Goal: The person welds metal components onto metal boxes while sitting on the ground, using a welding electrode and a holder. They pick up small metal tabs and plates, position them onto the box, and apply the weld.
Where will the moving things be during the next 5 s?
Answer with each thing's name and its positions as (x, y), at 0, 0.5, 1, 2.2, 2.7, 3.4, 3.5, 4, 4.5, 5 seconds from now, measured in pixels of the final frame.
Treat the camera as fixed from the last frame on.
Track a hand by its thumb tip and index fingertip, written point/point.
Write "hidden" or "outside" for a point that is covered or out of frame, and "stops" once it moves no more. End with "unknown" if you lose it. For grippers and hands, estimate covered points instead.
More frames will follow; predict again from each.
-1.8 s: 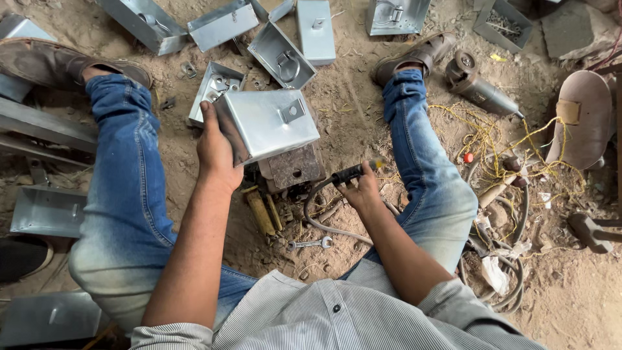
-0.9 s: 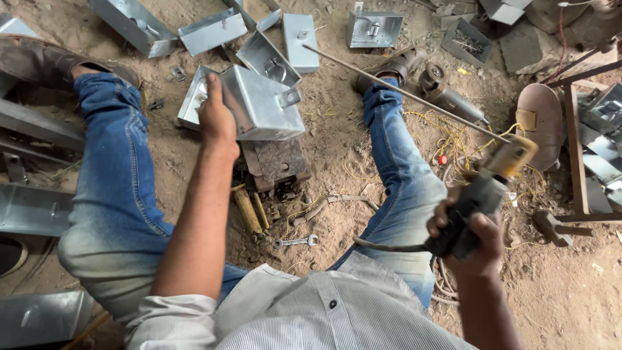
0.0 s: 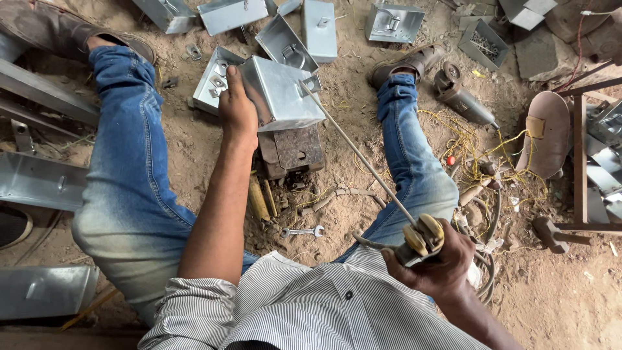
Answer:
galvanized metal box with lug: (280, 94) (280, 93) (282, 94) (288, 95) (284, 98) (282, 96) (283, 95) (284, 97) (280, 97) (264, 111)
yellow and black electrode holder with rod: (420, 241) (408, 237) (404, 234) (411, 239) (442, 243) (422, 236) (419, 234) (436, 244) (456, 237) (447, 218)
left hand: (229, 67)/(254, 79) (228, 69)/(248, 80) (231, 68)/(250, 82) (238, 72)/(249, 68) (231, 72)/(256, 76) (232, 73)/(258, 86) (233, 72)/(250, 80) (234, 76)/(254, 97) (229, 74)/(253, 85) (204, 105)/(225, 99)
right hand: (385, 250)/(414, 226) (382, 246)/(407, 222) (379, 242)/(406, 220) (381, 247)/(409, 223) (399, 252)/(440, 221) (387, 246)/(412, 229) (388, 242)/(414, 222) (393, 242)/(413, 224) (413, 245)/(437, 223) (406, 229)/(424, 211)

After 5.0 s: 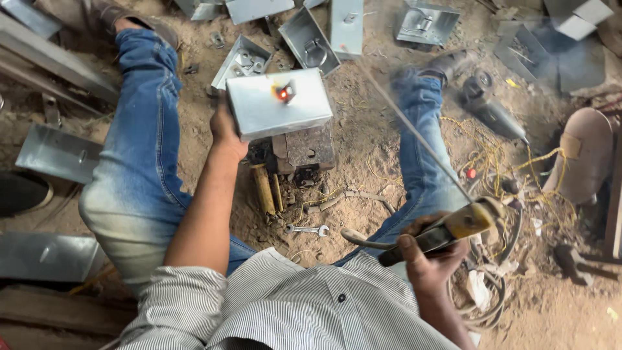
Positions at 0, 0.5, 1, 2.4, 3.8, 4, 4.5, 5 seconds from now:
galvanized metal box with lug: (279, 103) (263, 107) hidden (269, 111) (283, 100) stops
yellow and black electrode holder with rod: (449, 229) (402, 229) (403, 223) (424, 225) (408, 222) (407, 222) (402, 223) (402, 225)
left hand: (220, 91)/(242, 87) (230, 106)/(245, 107) (231, 110)/(244, 106) (232, 109)/(246, 108) (230, 120)/(254, 105) stops
right hand: (405, 236)/(427, 220) (371, 244)/(382, 228) (369, 239)/(380, 226) (389, 237)/(403, 218) (372, 238)/(388, 227) (371, 237)/(388, 228) (366, 239)/(384, 226) (366, 239)/(383, 232)

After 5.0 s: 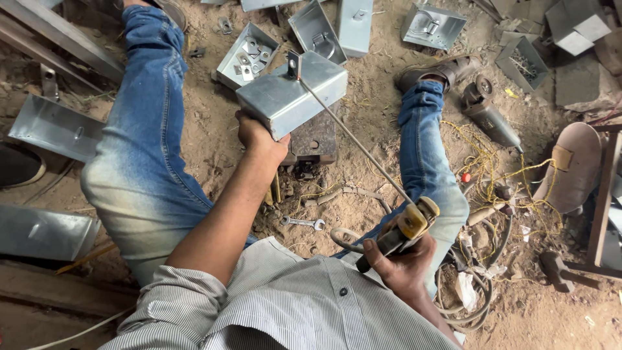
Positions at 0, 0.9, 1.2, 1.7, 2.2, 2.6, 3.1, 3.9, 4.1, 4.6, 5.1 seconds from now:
galvanized metal box with lug: (292, 94) (295, 95) (295, 96) (294, 97) (292, 95) (292, 78) (310, 83) stops
yellow and black electrode holder with rod: (403, 230) (404, 234) (403, 232) (406, 233) (428, 242) (457, 248) (447, 246) (436, 241) (431, 241) (430, 238) (435, 240)
left hand: (237, 112)/(263, 101) (241, 111)/(265, 99) (242, 109)/(265, 101) (243, 109)/(266, 101) (237, 111)/(263, 101) (228, 79)/(245, 71) (269, 89)/(268, 108) stops
right hand: (366, 241)/(384, 236) (367, 243)/(384, 236) (366, 241)/(382, 237) (366, 239)/(380, 248) (387, 247)/(408, 234) (411, 247)/(439, 232) (405, 258)/(424, 247) (398, 251)/(415, 245) (392, 253)/(412, 248) (393, 253)/(413, 244) (396, 250)/(410, 235)

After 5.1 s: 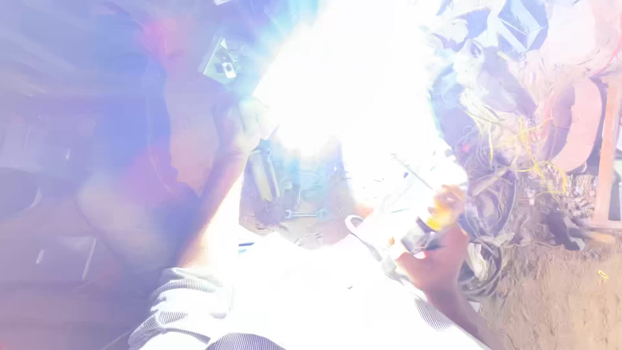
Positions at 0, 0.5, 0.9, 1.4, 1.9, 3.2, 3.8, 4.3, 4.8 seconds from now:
galvanized metal box with lug: (287, 79) (287, 79) (286, 79) (285, 78) (287, 78) (288, 65) (280, 67) (271, 76) (289, 98)
yellow and black electrode holder with rod: (431, 224) (450, 221) (451, 219) (434, 225) (425, 224) (407, 215) (421, 220) (428, 207) (449, 202)
left hand: (248, 95)/(250, 110) (245, 95)/(248, 112) (242, 96)/(253, 107) (239, 95)/(246, 115) (240, 96)/(246, 117) (268, 99)/(255, 93) (260, 101)/(252, 91) (264, 89)/(267, 79) (227, 83)/(247, 87)
right hand: (394, 239)/(406, 222) (410, 232)/(429, 217) (411, 229)/(432, 213) (396, 242)/(413, 230) (390, 242)/(407, 231) (386, 244)/(399, 215) (393, 237)/(410, 208) (414, 211)/(416, 202) (435, 209)/(433, 194)

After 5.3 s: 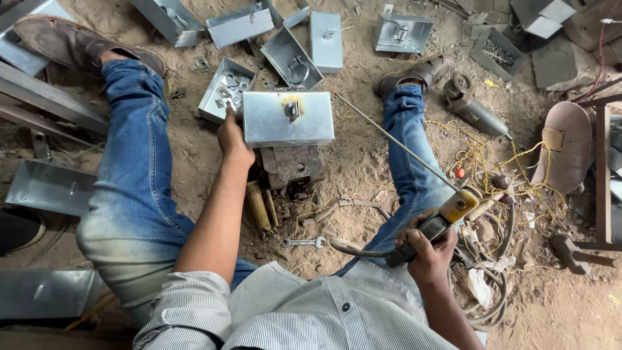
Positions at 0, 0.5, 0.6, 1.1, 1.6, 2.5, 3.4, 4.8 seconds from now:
yellow and black electrode holder with rod: (439, 222) (418, 227) (416, 228) (416, 229) (413, 229) (454, 224) (455, 202) (437, 213)
left hand: (227, 110)/(240, 113) (217, 92)/(219, 95) (207, 98)/(208, 98) (181, 110)/(189, 110) (179, 111)/(188, 111) (179, 111)/(189, 116) (210, 94)/(205, 87) (212, 110)/(209, 104)
right hand: (417, 234)/(420, 220) (385, 245)/(404, 226) (384, 244)/(401, 223) (385, 243)/(405, 217) (380, 248)/(398, 231) (414, 237)/(429, 218) (445, 208)/(440, 195) (424, 221)/(422, 209)

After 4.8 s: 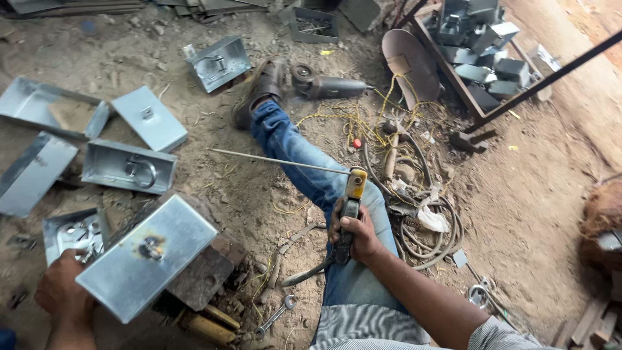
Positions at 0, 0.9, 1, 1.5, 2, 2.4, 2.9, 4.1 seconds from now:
yellow and black electrode holder with rod: (350, 206) (328, 190) (328, 189) (327, 188) (326, 187) (326, 189) (346, 194) (290, 270)
small metal tab with hole: hidden (97, 319) (113, 312) (132, 295) (128, 292) (139, 286) (151, 268) (155, 268)
left hand: (87, 263)/(79, 260) (79, 334)/(82, 322) (100, 322)/(105, 310) (134, 297)/(136, 284) (138, 299)/(135, 284) (137, 298)/(138, 293) (152, 282)/(155, 272) (164, 277)/(167, 281)
right hand: (345, 222)/(338, 210) (324, 199)/(317, 191) (324, 199)/(316, 190) (323, 197)/(316, 188) (322, 197)/(316, 188) (322, 198)/(316, 188) (338, 213)/(331, 194) (289, 314)/(280, 268)

